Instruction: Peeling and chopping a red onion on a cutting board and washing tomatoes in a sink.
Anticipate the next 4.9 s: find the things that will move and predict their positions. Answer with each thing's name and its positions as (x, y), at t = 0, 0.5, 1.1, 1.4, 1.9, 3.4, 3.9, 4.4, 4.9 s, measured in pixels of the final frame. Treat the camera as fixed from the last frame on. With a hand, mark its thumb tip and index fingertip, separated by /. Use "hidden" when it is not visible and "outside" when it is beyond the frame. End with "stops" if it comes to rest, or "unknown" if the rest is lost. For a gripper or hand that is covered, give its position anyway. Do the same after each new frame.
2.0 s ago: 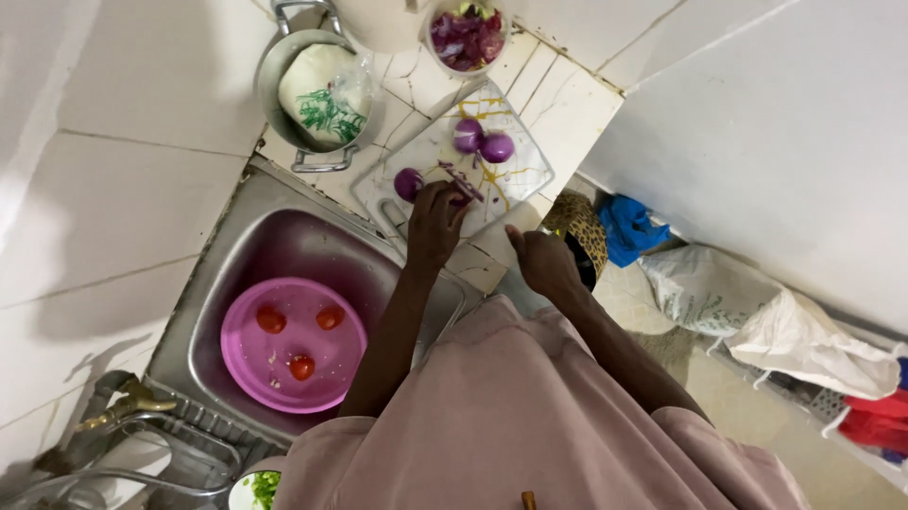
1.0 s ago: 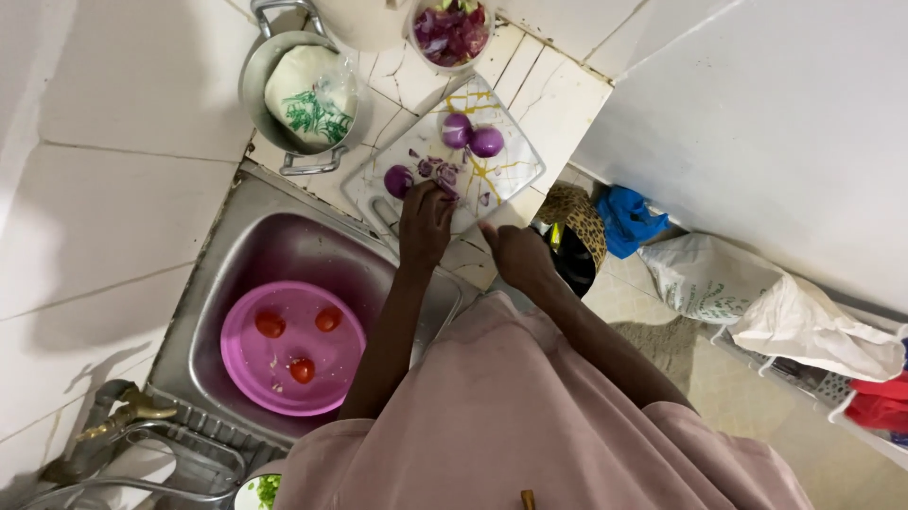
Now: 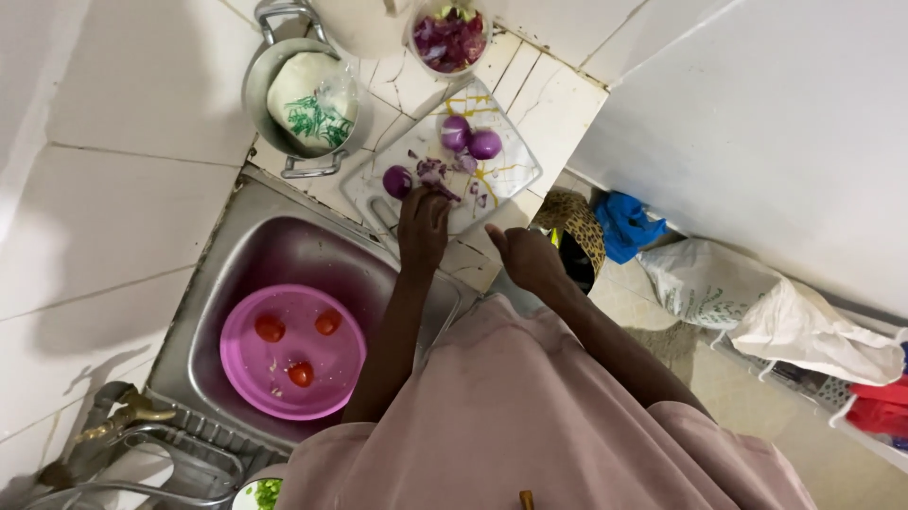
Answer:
blue-handled kitchen knife: (465, 210) (449, 201) (476, 195) (462, 217) (453, 206) (449, 203) (445, 202) (444, 192) (437, 198)
peeled red onion half: (397, 180) (397, 180) (397, 180) (397, 180) (398, 188) (436, 205) stops
left hand: (449, 201)/(441, 198) (446, 198)/(441, 196) (447, 194)/(448, 185) (423, 195)/(416, 188) (411, 197)/(397, 175) (447, 211)/(444, 201) (443, 210)/(439, 200) stops
right hand: (487, 229)/(510, 258) (460, 215)/(487, 245) (498, 208)/(526, 251) (478, 230)/(487, 264) (475, 218)/(488, 259) (466, 218)/(490, 253) (464, 219)/(488, 255) (452, 213)/(479, 246) (447, 211)/(477, 244)

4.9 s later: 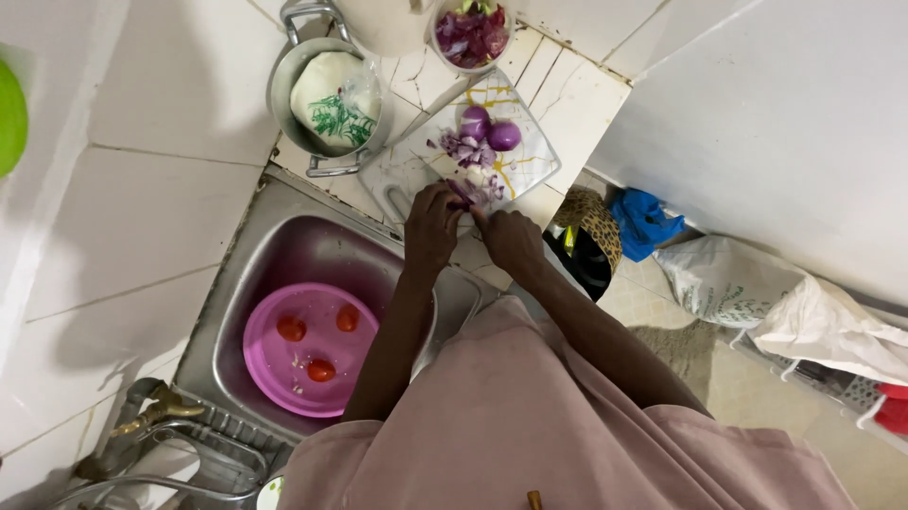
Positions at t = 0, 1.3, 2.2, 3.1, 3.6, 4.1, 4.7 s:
blue-handled kitchen knife: (457, 194) (457, 197) (455, 195) (453, 203) (514, 195) (466, 156) (464, 160)
right hand: (468, 208)/(497, 241) (465, 212)/(492, 238) (457, 214)/(488, 239) (457, 218)/(487, 246) (502, 243)/(516, 241) (472, 212)/(486, 201) (480, 199)/(485, 193)

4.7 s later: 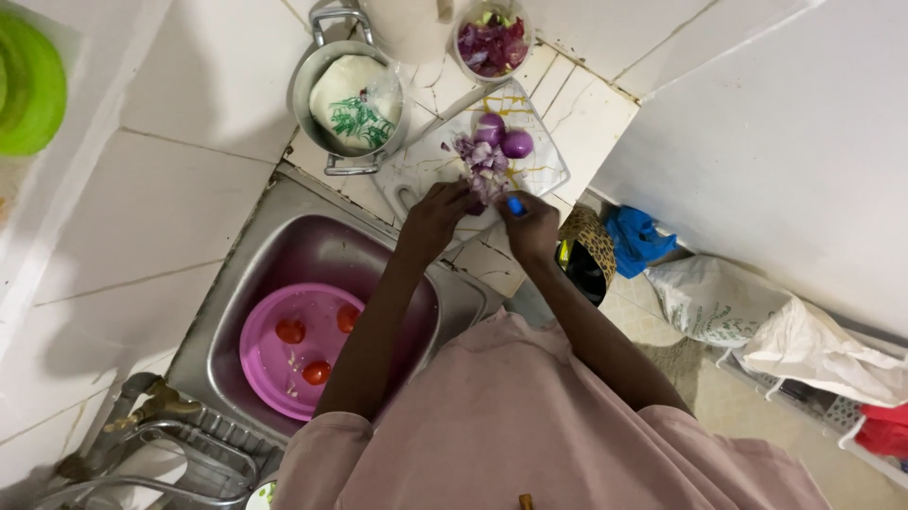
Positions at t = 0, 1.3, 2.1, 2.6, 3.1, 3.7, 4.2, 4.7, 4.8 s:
blue-handled kitchen knife: (481, 166) (459, 141) (470, 164) (469, 157) (494, 152) (466, 177) (494, 204) (488, 206) (486, 212)
left hand: (466, 206)/(479, 194) (468, 205)/(479, 185) (472, 205)/(477, 193) (469, 207)/(472, 188) (474, 214)/(475, 183) (473, 210)/(467, 186) (466, 208)/(455, 180) stops
right hand: (494, 205)/(500, 198) (486, 194)/(490, 195) (491, 196)/(493, 191) (487, 189)/(492, 184) (501, 196)/(505, 188) (475, 200)/(481, 188) (499, 231)/(508, 239) (501, 226)/(509, 250) (498, 222)/(506, 249)

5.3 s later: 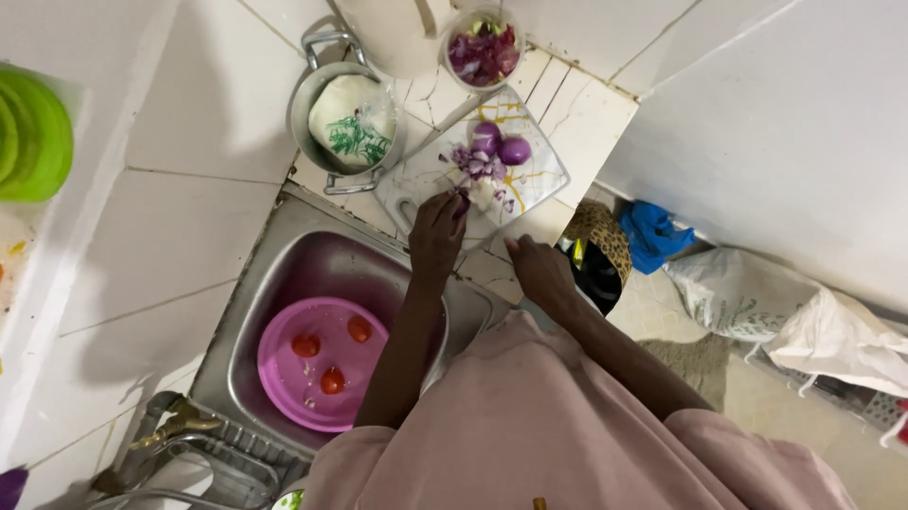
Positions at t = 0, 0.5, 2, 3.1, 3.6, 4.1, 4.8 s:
blue-handled kitchen knife: (490, 222) (457, 192) (458, 197) (499, 225) (461, 204) (497, 228) (483, 225)
right hand: (503, 240)/(523, 260) (478, 224)/(501, 238) (486, 227)/(508, 243) (521, 248)/(545, 261) (479, 227)/(502, 247) (521, 252)/(543, 264) (504, 249)/(528, 262)

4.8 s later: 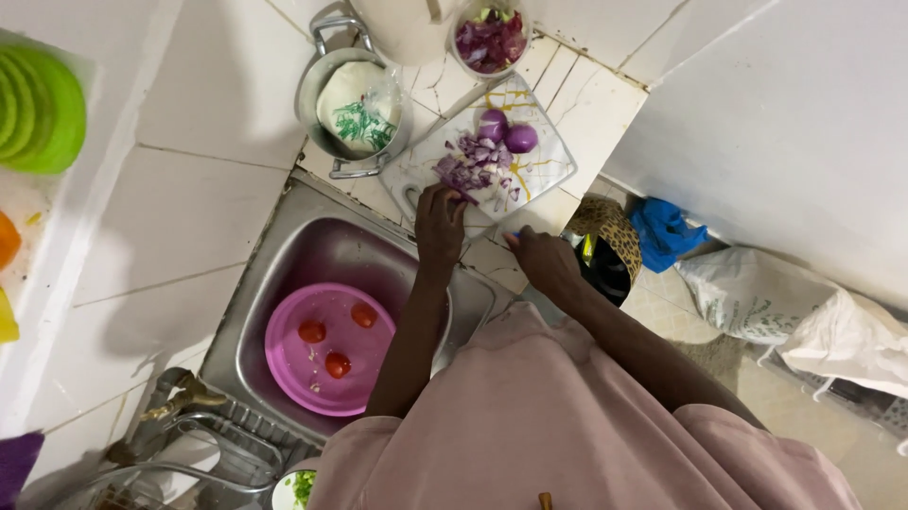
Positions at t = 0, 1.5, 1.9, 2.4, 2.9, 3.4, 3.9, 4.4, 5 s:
blue-handled kitchen knife: (485, 214) (492, 205) (465, 196) (489, 203) (465, 205) (464, 214) (497, 204) (511, 209) (496, 220)
left hand: (465, 200)/(456, 197) (467, 198)/(460, 189) (462, 195)/(456, 189) (465, 198)/(458, 192) (453, 203)/(454, 202) (449, 203)/(452, 204) (465, 195)/(463, 193) (467, 178)/(459, 173) (452, 185)/(445, 171)
right hand: (506, 237)/(530, 252) (516, 228)/(539, 250) (484, 215)/(507, 238) (513, 222)/(538, 240) (487, 224)/(508, 247) (483, 231)/(510, 250) (510, 228)/(542, 240) (536, 240)/(558, 238) (514, 240)/(527, 256)

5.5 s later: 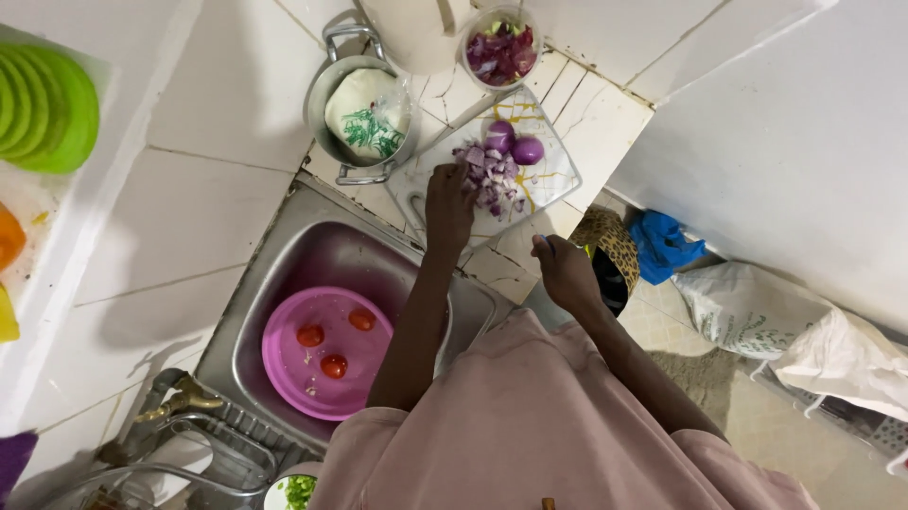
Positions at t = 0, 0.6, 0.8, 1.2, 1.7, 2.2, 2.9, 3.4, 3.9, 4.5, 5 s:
blue-handled kitchen knife: (519, 227) (457, 209) (487, 204) (525, 197) (533, 225) (479, 234) (477, 241) (534, 209) (534, 172) (491, 231) (489, 220)
marble-patterned cutting board: (487, 169) (487, 169) (487, 169) (487, 169) (487, 169) (487, 169) (487, 169) (489, 171) (481, 183) (495, 187) (495, 187)
peeled red onion half: (499, 136) (499, 136) (499, 136) (499, 136) (504, 131) (473, 138) (423, 215) (457, 218) (457, 218) (475, 226) (477, 227)
left hand: (477, 186)/(465, 162) (435, 188)/(430, 177) (443, 189)/(436, 178) (474, 175)/(470, 154) (511, 148)/(492, 120) (480, 159)/(462, 129) (442, 222)/(415, 203) (449, 241)/(434, 217) (465, 266)/(452, 247) (477, 234)/(480, 219) (478, 236)/(478, 221)
right hand: (532, 235)/(533, 259) (485, 239)/(481, 265) (509, 235)/(504, 258) (545, 236)/(531, 262) (556, 264)/(546, 288) (502, 256)/(501, 283) (504, 258)/(513, 283) (540, 237)/(555, 248) (561, 210)/(567, 180) (510, 250)/(526, 274) (500, 237)/(522, 264)

